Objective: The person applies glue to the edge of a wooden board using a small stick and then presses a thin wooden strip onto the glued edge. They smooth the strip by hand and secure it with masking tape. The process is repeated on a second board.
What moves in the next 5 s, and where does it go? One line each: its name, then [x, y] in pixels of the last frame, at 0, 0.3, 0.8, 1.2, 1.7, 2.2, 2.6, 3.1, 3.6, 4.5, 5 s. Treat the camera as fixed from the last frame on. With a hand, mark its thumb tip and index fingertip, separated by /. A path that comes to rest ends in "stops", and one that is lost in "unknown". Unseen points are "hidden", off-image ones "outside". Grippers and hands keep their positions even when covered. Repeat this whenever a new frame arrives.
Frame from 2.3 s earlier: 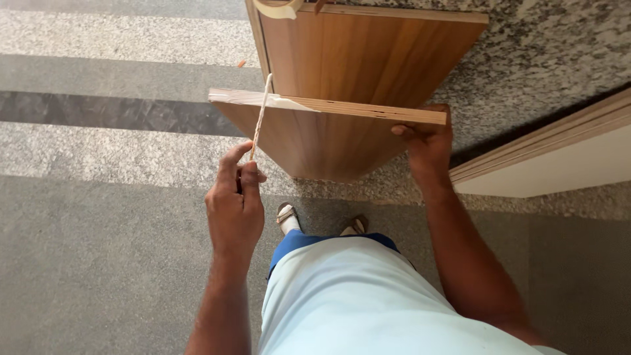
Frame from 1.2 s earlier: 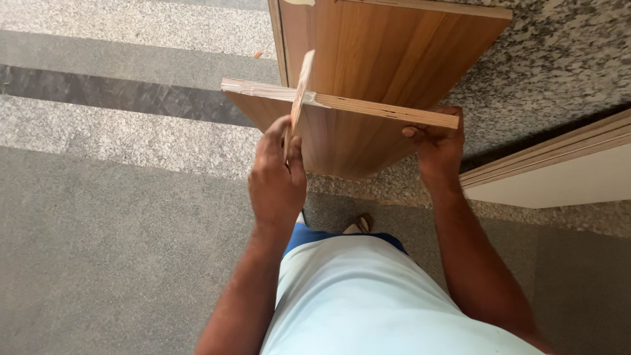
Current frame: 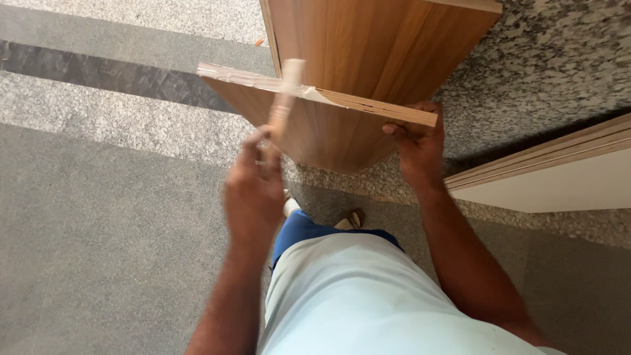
flat wooden glue stick: [284, 106] [335, 106] [290, 107] [371, 115] [328, 125] [305, 92] [376, 120] [374, 134] [402, 141] [335, 113] [358, 141]
wood-grain laminated plywood board: [321, 124] [318, 123] [322, 125] [319, 123] [311, 121] [318, 123] [315, 122] stops
left hand: [280, 153]/[274, 137] [319, 145]/[313, 130] [293, 153]/[283, 138] [349, 162]/[345, 142] [324, 168]/[313, 150] [291, 127]/[280, 113] [354, 162]/[348, 143] [356, 181]/[347, 158] [376, 184]/[371, 157] [338, 157]/[326, 134] [338, 180]/[333, 161]
right hand: [385, 127]/[409, 115] [385, 126]/[407, 115] [383, 127]/[405, 113] [383, 129]/[403, 113] [379, 132]/[391, 115] [377, 131]/[386, 117] [378, 133]/[383, 119] [377, 132]/[386, 117] [373, 135]/[385, 117] [375, 134]/[385, 119] [380, 133]/[385, 122]

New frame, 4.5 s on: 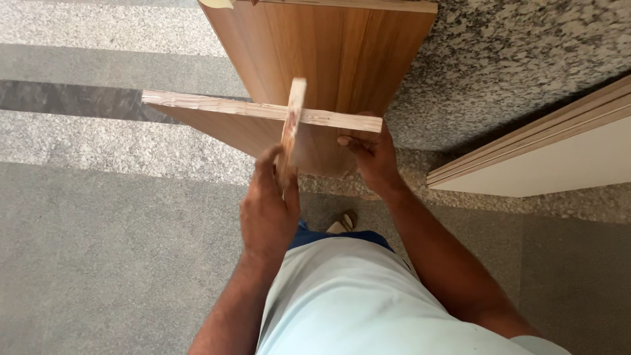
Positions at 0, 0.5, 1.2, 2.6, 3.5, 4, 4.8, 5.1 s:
flat wooden glue stick: [291, 126] [319, 151] [273, 146] [122, 133] [166, 95] [283, 120] [353, 148] [265, 110]
wood-grain laminated plywood board: [274, 135] [277, 135] [290, 135] [289, 131] [296, 132] [296, 130] [294, 131] [299, 134]
left hand: [300, 170]/[286, 148] [303, 193]/[296, 174] [262, 194]/[252, 172] [136, 169]/[118, 154] [170, 127]/[157, 116] [264, 161]/[259, 138] [320, 181]/[320, 156] [267, 157]/[247, 134]
right hand: [342, 139]/[350, 123] [347, 138]/[351, 125] [350, 131]/[354, 115] [354, 125]/[362, 106] [355, 128]/[360, 112] [355, 126]/[361, 108] [356, 129]/[360, 114] [357, 130]/[360, 118]

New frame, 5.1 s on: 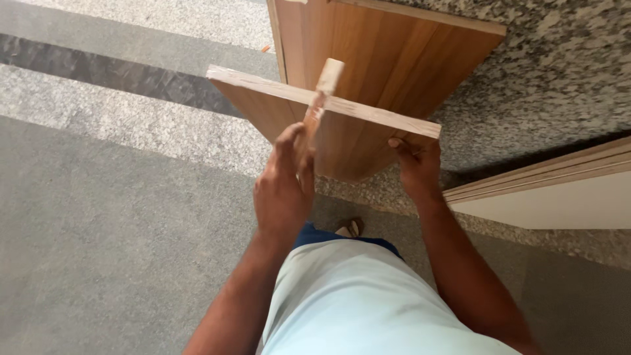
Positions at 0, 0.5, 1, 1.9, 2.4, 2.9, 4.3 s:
flat wooden glue stick: [317, 106] [295, 133] [321, 124] hidden hidden hidden hidden
left hand: [310, 152]/[296, 127] [293, 175]/[279, 155] [304, 165]/[298, 140] unknown
right hand: [391, 140]/[396, 129] [391, 142]/[399, 126] [390, 141]/[397, 127] [395, 139]/[398, 132] [402, 140]/[410, 134] [410, 147]/[418, 141] [393, 134]/[399, 114]

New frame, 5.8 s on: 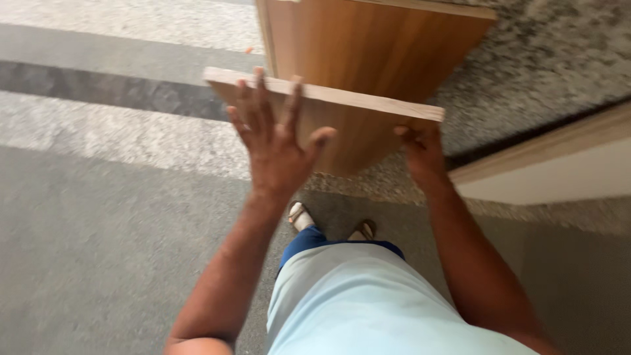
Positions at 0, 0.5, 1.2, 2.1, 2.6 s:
wood-grain laminated plywood board: [330, 126] [314, 129] [315, 130] [327, 123] [331, 132]
left hand: [337, 131]/[298, 75] [438, 153]/[415, 91] [433, 169]/[440, 118] [342, 160]/[338, 118] [327, 2]/outside
right hand: [396, 127]/[400, 112] [408, 135]/[403, 111] [412, 121]/[406, 111] [396, 118]/[415, 97] [399, 120]/[416, 107]

